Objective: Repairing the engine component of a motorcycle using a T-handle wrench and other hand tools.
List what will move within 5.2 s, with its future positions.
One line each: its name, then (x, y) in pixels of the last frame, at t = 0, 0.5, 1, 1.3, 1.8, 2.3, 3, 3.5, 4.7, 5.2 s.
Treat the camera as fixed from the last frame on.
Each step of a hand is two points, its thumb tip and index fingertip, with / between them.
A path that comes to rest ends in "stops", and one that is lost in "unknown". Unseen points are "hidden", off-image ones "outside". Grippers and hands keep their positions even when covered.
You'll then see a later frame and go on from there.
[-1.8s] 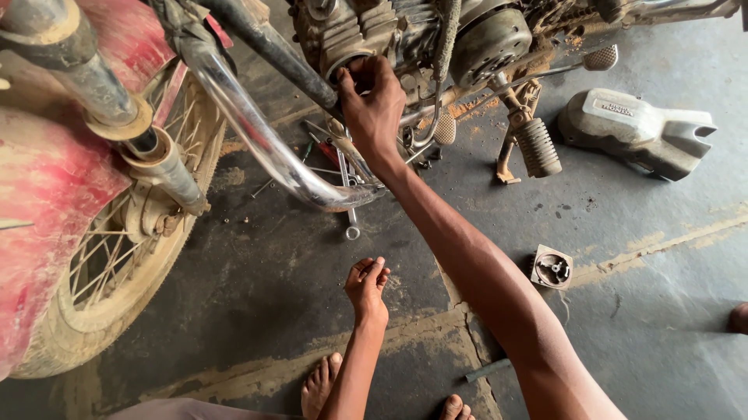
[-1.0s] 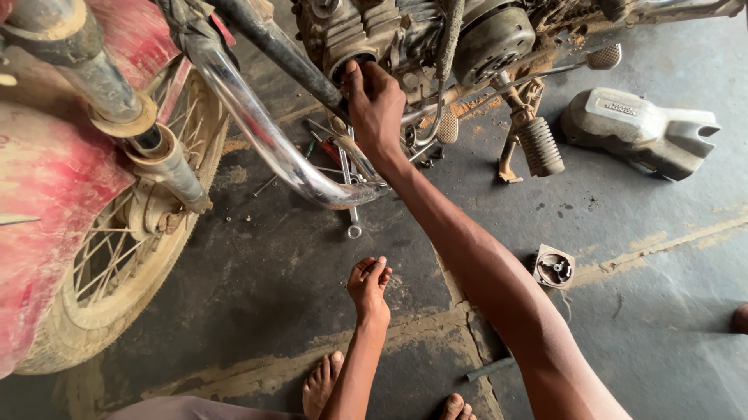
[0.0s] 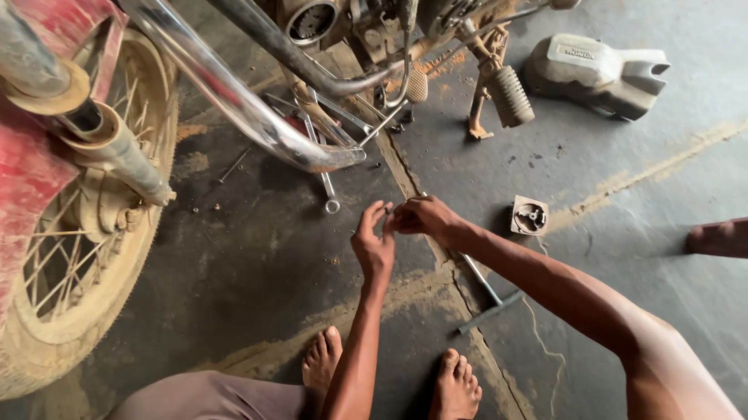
left hand: (389, 217)/(380, 201) (370, 228)/(360, 215) (358, 236)/(349, 225) (361, 235)/(352, 224) (360, 237)/(351, 226) (321, 212)/(311, 206) (325, 151)/(311, 138) (352, 144)/(350, 118) (349, 126)/(339, 107) (354, 109)/(329, 100)
right hand: (403, 203)/(394, 214) (408, 221)/(400, 216) (403, 229)/(394, 220) (399, 232)/(394, 221) (394, 234)/(392, 219) (419, 205)/(422, 199) (415, 189)/(426, 183) (411, 192)/(422, 183) (418, 203)/(419, 183) (439, 225)/(444, 213)

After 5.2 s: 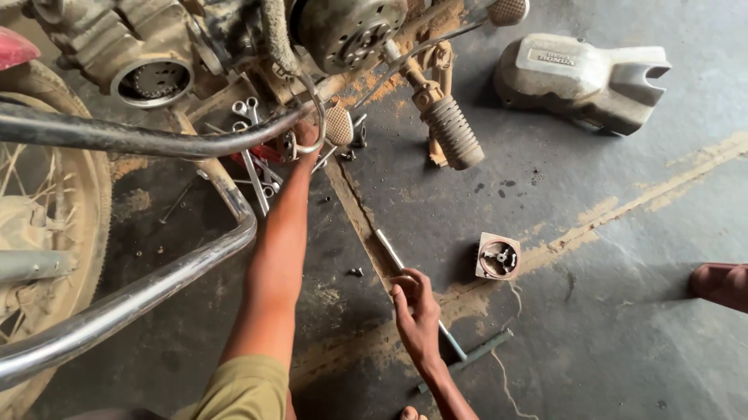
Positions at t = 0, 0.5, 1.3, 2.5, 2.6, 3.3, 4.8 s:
left hand: (325, 117)/(296, 109) (290, 126)/(291, 129) (315, 77)/(315, 86) (355, 70)/(353, 62) (357, 70)/(355, 61) (343, 134)/(336, 134) (287, 114)/(292, 105)

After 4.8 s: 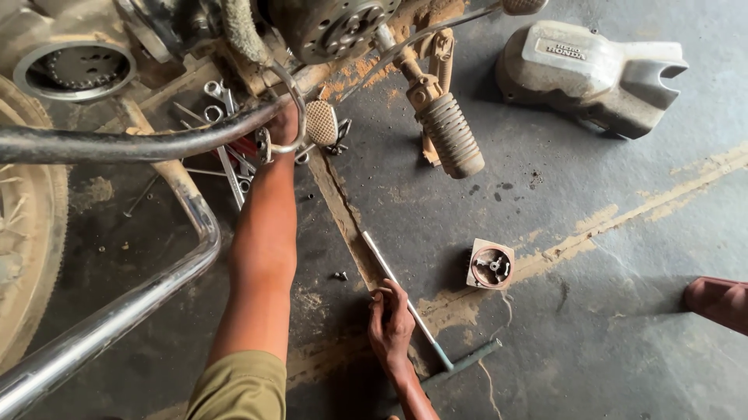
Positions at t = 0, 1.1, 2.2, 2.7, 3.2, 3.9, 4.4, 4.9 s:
small steel spanner: hidden hidden (205, 277) (117, 109) hidden hidden hidden (161, 112)
left hand: (271, 95)/(277, 85) (270, 90)/(261, 90) (212, 292)/(226, 281) (100, 93)/(114, 83) (71, 100)/(20, 55) (116, 104)/(71, 71) (125, 96)/(67, 64) (121, 82)/(101, 93)
right hand: (378, 293)/(387, 277) (372, 295)/(378, 281) (248, 317)/(253, 298) (202, 341)/(221, 300) (179, 288)/(196, 270) (133, 208)/(174, 154) (142, 165)/(151, 124) (172, 125)/(163, 116)

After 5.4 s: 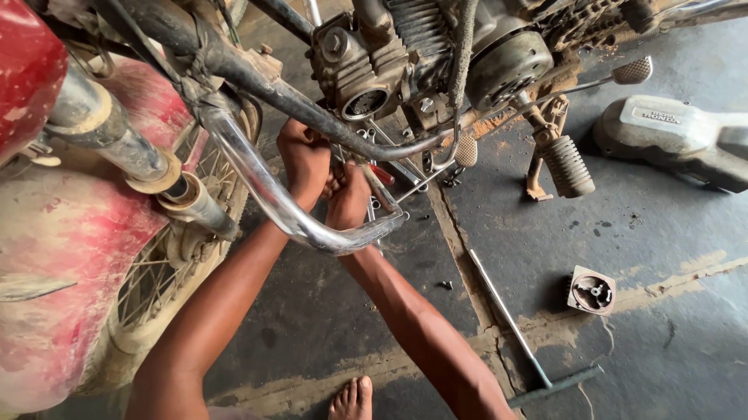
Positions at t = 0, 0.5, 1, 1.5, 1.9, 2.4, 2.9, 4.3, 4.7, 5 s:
small steel spanner: (338, 154) (322, 150) (316, 140) (312, 136) (330, 134) (331, 131) hidden (313, 127) hidden hidden
left hand: (326, 127)/(321, 133) (312, 111)/(318, 114) (307, 122)/(301, 106) (319, 187)/(320, 174) (324, 125)/(312, 106) (339, 96)/(324, 80) (337, 96)/(324, 74) (306, 90)/(305, 96) (319, 68)/(309, 47) (316, 70)/(314, 46)
right hand: (348, 160)/(336, 166) (334, 151)/(321, 159) (325, 169)/(322, 164) (324, 153)/(310, 146) (326, 144)/(318, 139) (331, 145)/(329, 132) (319, 131)/(320, 123) (316, 141)/(311, 140) (315, 122)/(314, 107) (312, 114)/(314, 108)

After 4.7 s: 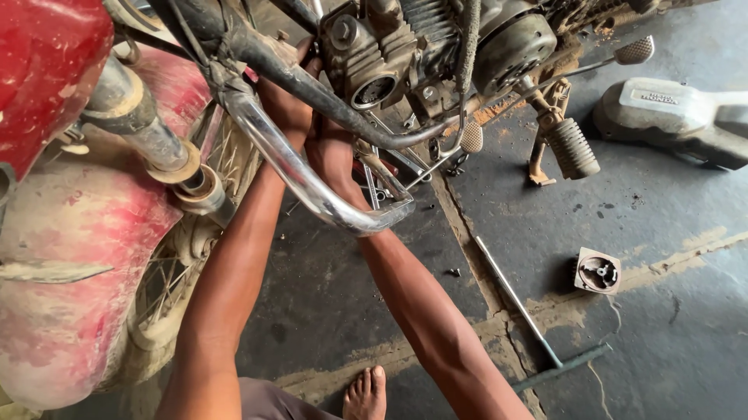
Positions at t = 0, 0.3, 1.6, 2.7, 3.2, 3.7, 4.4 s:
small steel spanner: hidden hidden (327, 88) hidden (330, 94) (330, 128) (337, 100)
left hand: (318, 61)/(306, 41) (315, 64)/(311, 39) (318, 58)/(314, 45) (325, 61)/(321, 38) (319, 54)/(318, 50) (328, 83)/(319, 71) (338, 99)/(331, 81)
right hand: (316, 117)/(315, 102) (313, 109)/(314, 102) (324, 127)/(328, 110) (317, 120)/(319, 115) (326, 125)/(327, 129) (327, 153)/(329, 154) (327, 145)/(326, 128)

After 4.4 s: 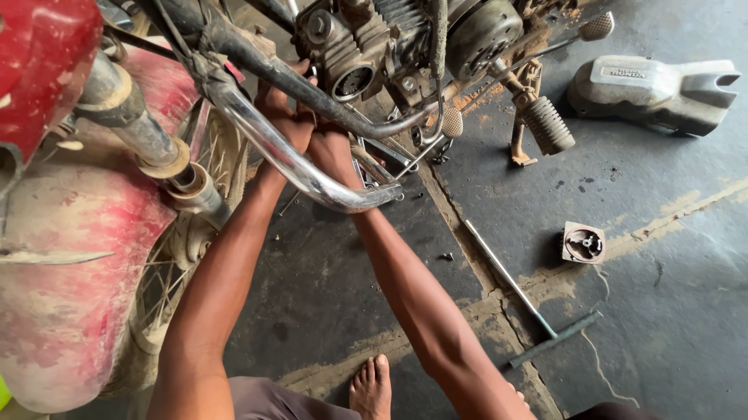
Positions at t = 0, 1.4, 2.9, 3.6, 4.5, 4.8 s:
small steel spanner: (313, 89) hidden hidden hidden (317, 122) (318, 121)
left hand: (314, 85)/(305, 68) (319, 85)/(308, 83) (324, 98)/(320, 92) (324, 99)/(315, 77) (315, 101)/(319, 106) (323, 104)/(321, 98)
right hand: (307, 135)/(305, 119) (325, 148)/(327, 142) (320, 150)/(323, 143) (322, 148)/(326, 136) (320, 137)/(311, 154) (314, 144)/(316, 146)

